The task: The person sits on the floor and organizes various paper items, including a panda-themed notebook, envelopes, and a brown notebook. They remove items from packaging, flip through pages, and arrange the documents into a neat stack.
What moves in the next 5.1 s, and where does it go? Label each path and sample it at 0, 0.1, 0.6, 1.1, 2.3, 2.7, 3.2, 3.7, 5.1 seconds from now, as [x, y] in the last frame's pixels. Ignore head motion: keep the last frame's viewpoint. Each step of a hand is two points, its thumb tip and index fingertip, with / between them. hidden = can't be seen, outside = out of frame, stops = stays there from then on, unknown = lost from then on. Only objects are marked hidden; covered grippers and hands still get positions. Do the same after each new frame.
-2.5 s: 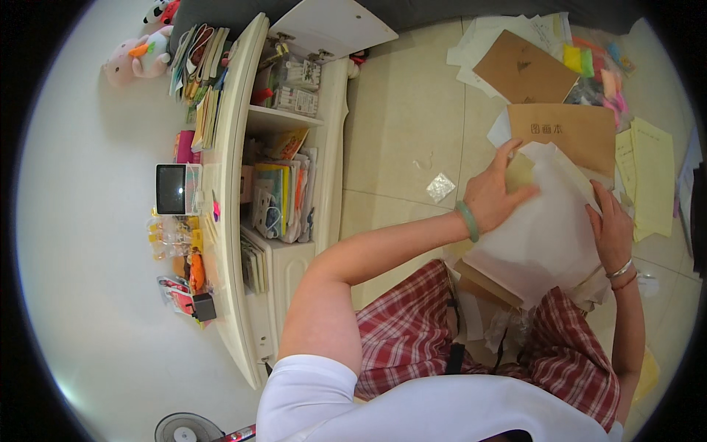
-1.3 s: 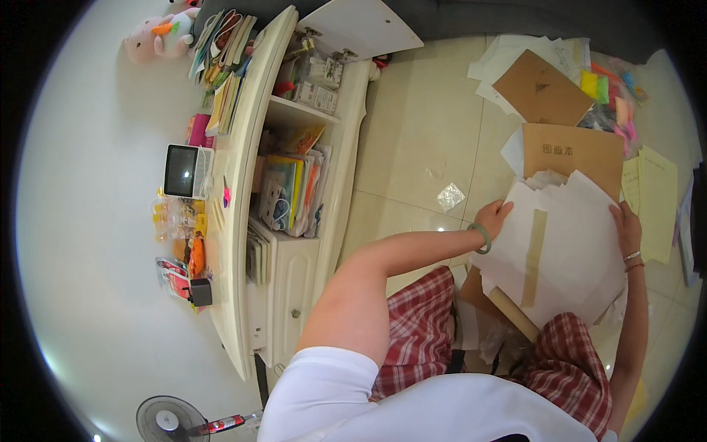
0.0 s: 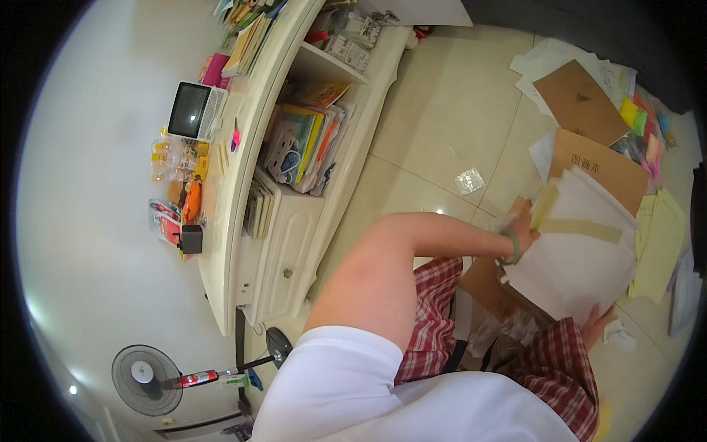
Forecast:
stack of white papers with tan tape: [574, 249] [578, 248] [582, 246] [581, 240] [584, 247] [582, 251] [582, 258] [574, 260] [478, 157]
white cabinet door: [418, 10] [418, 10] [418, 10] outside [348, 28] stops
left hand: [538, 230]/[525, 196] [545, 237]/[533, 204] [525, 77]/[526, 58] [438, 14]/outside [520, 235]/[541, 213] [532, 236]/[554, 213] [532, 255]/[553, 232] [530, 235]/[525, 216] [435, 167]/[430, 169]
right hand: [600, 304]/[614, 297] [604, 301]/[619, 293] [625, 242]/[634, 221] [581, 219]/[583, 205] [557, 261]/[561, 244] [561, 247]/[571, 218] [569, 250]/[577, 223] [611, 294]/[637, 284] [568, 199]/[575, 198]

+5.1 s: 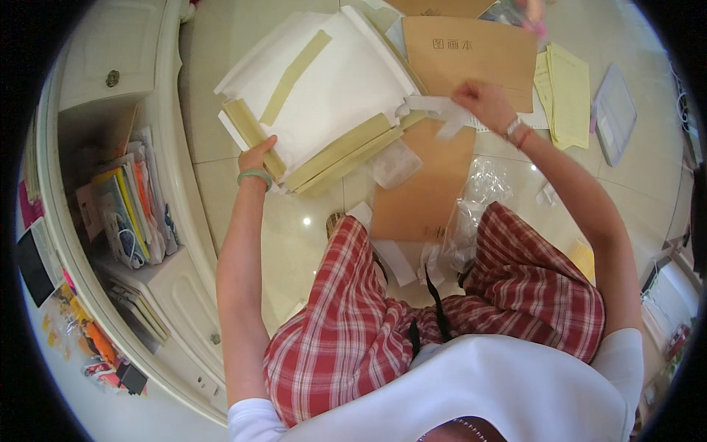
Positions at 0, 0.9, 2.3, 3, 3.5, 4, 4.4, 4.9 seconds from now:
loose brown cover sheet: [424, 186] [520, 113] [312, 106] [309, 101] stops
brown drawing book: [471, 61] [471, 61] [476, 70] [522, 111] [489, 124] [506, 136] [510, 131] [491, 151]
brown lined notebook: [440, 6] [440, 6] [440, 6] [440, 6] [440, 6] [440, 6] [440, 6] outside
left hand: [274, 135]/[270, 139] [251, 131]/[212, 138] [260, 96]/[254, 86] [501, 148]/[487, 84] [458, 124]/[474, 135] [436, 118]/[445, 123] [459, 124]/[471, 135] [426, 23]/[417, 35]
right hand: [453, 100]/[458, 94] [603, 108]/[598, 98] [536, 79]/[548, 73] [565, 119]/[563, 117] [537, 123]/[510, 113] [569, 137]/[534, 125] [568, 139]/[535, 127] [530, 150]/[532, 140]

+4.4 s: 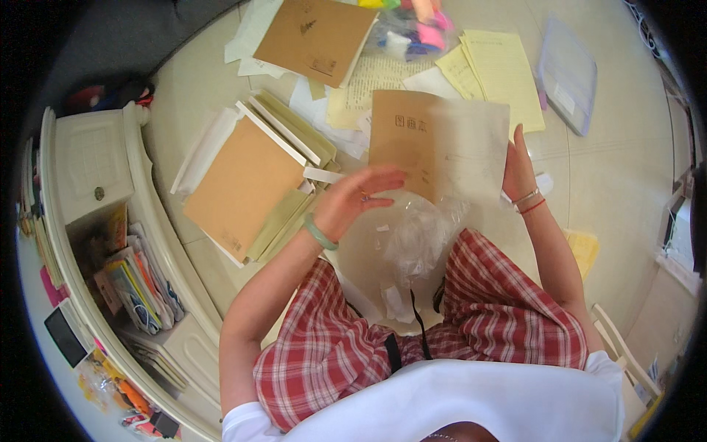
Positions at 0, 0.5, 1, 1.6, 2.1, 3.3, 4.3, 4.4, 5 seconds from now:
brown drawing book: [439, 147] [442, 171] [486, 128] stops
brown lined notebook: [316, 38] [318, 35] [349, 31] [424, 137] [434, 148] [426, 166] stops
left hand: [368, 166]/[393, 170] [335, 62]/[334, 76] [382, 105]/[372, 90] [429, 198]/[426, 186] [378, 189]/[392, 192] [440, 173]/[417, 146] [381, 168]/[395, 171] [377, 169]/[389, 171] [376, 170]/[388, 172]
right hand: [521, 125]/[483, 125] [492, 149]/[493, 137] [480, 104]/[460, 90] [466, 144]/[450, 140] [465, 150]/[454, 140] [428, 210]/[430, 164] [485, 140]/[467, 134] [485, 140]/[465, 137] [490, 136]/[467, 137]

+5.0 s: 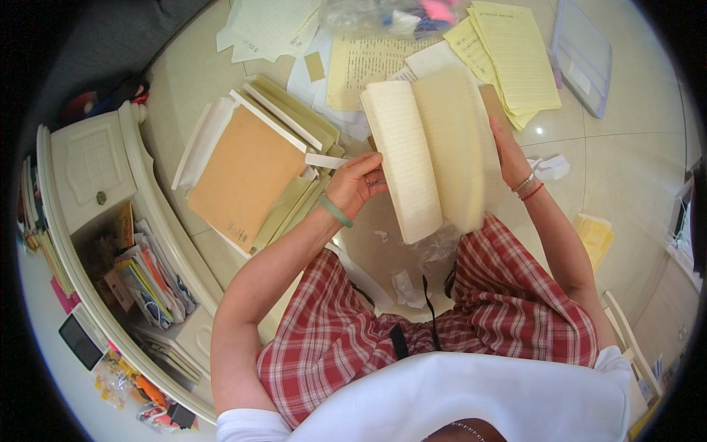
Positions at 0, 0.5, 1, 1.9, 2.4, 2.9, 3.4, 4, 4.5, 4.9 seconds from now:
brown lined notebook: [431, 152] [428, 153] [428, 153] [429, 154] [423, 156] [412, 156] [412, 160] stops
left hand: [377, 153]/[390, 155] [373, 155]/[387, 157] [373, 158]/[389, 158] [374, 161]/[390, 162] [415, 161]/[396, 127] [388, 154]/[395, 152] [375, 155]/[383, 153] [374, 155]/[382, 153] [373, 152]/[375, 143] [367, 153]/[372, 149]
right hand: [495, 115]/[471, 116] [496, 116]/[472, 116] [496, 116]/[473, 116] [496, 116]/[474, 115] [431, 174]/[425, 145] [430, 159]/[431, 133] [456, 141]/[445, 137] [460, 143]/[457, 105] [457, 142]/[456, 106] [458, 136]/[454, 119]

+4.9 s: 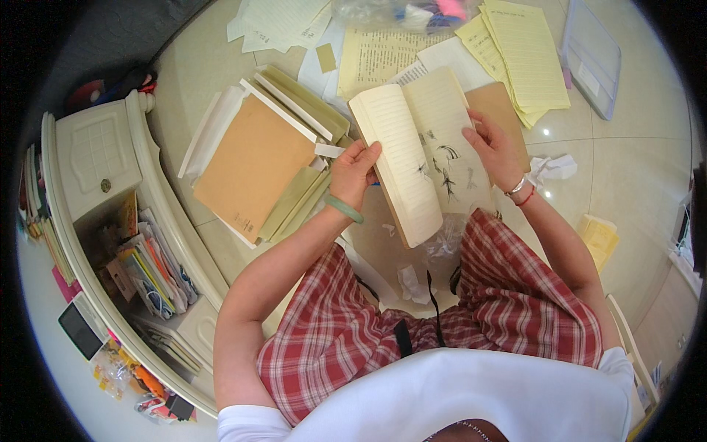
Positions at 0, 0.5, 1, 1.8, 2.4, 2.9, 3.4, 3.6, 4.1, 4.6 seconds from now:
brown lined notebook: [419, 155] [418, 154] [409, 175] [404, 167] [413, 150] [389, 137] [402, 139] [414, 135] [401, 136] [417, 132]
lined pages with doodles: hidden hidden [445, 152] [434, 136] [448, 135] [516, 125] [544, 81] [529, 69] stops
left hand: [377, 144]/[382, 140] [375, 144]/[380, 142] [356, 196]/[356, 186] [365, 162]/[355, 148] [369, 134]/[370, 132] [322, 147]/[330, 150] [319, 144]/[337, 150] [329, 143]/[348, 153] [342, 135]/[351, 141] [387, 166]/[387, 144]
right hand: [469, 131]/[466, 114] [467, 130]/[462, 111] [459, 154]/[468, 149] [488, 147]/[490, 124] [467, 109]/[469, 106] [554, 109]/[553, 100] [574, 55]/[582, 67] [546, 37]/[551, 32] [460, 205]/[452, 195] [382, 161]/[380, 132]

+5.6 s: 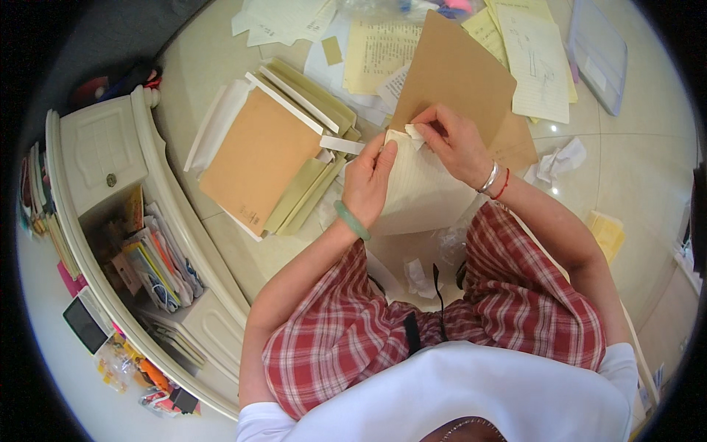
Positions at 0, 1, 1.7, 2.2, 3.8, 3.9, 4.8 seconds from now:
brown lined notebook: [442, 130] [385, 129] [386, 131] [394, 133] [402, 143] [402, 143] [399, 138]
left hand: [393, 145]/[395, 136] [336, 138]/[342, 137] [347, 145]/[349, 141] [366, 157]/[359, 145] [373, 159]/[368, 147] [372, 159]/[367, 147] [359, 167]/[354, 155]
right hand: [419, 130]/[422, 124] [440, 130]/[444, 119] [449, 124]/[446, 119] [452, 130]/[449, 124] [419, 144]/[417, 136] [421, 144]/[417, 136] [451, 106]/[457, 124]

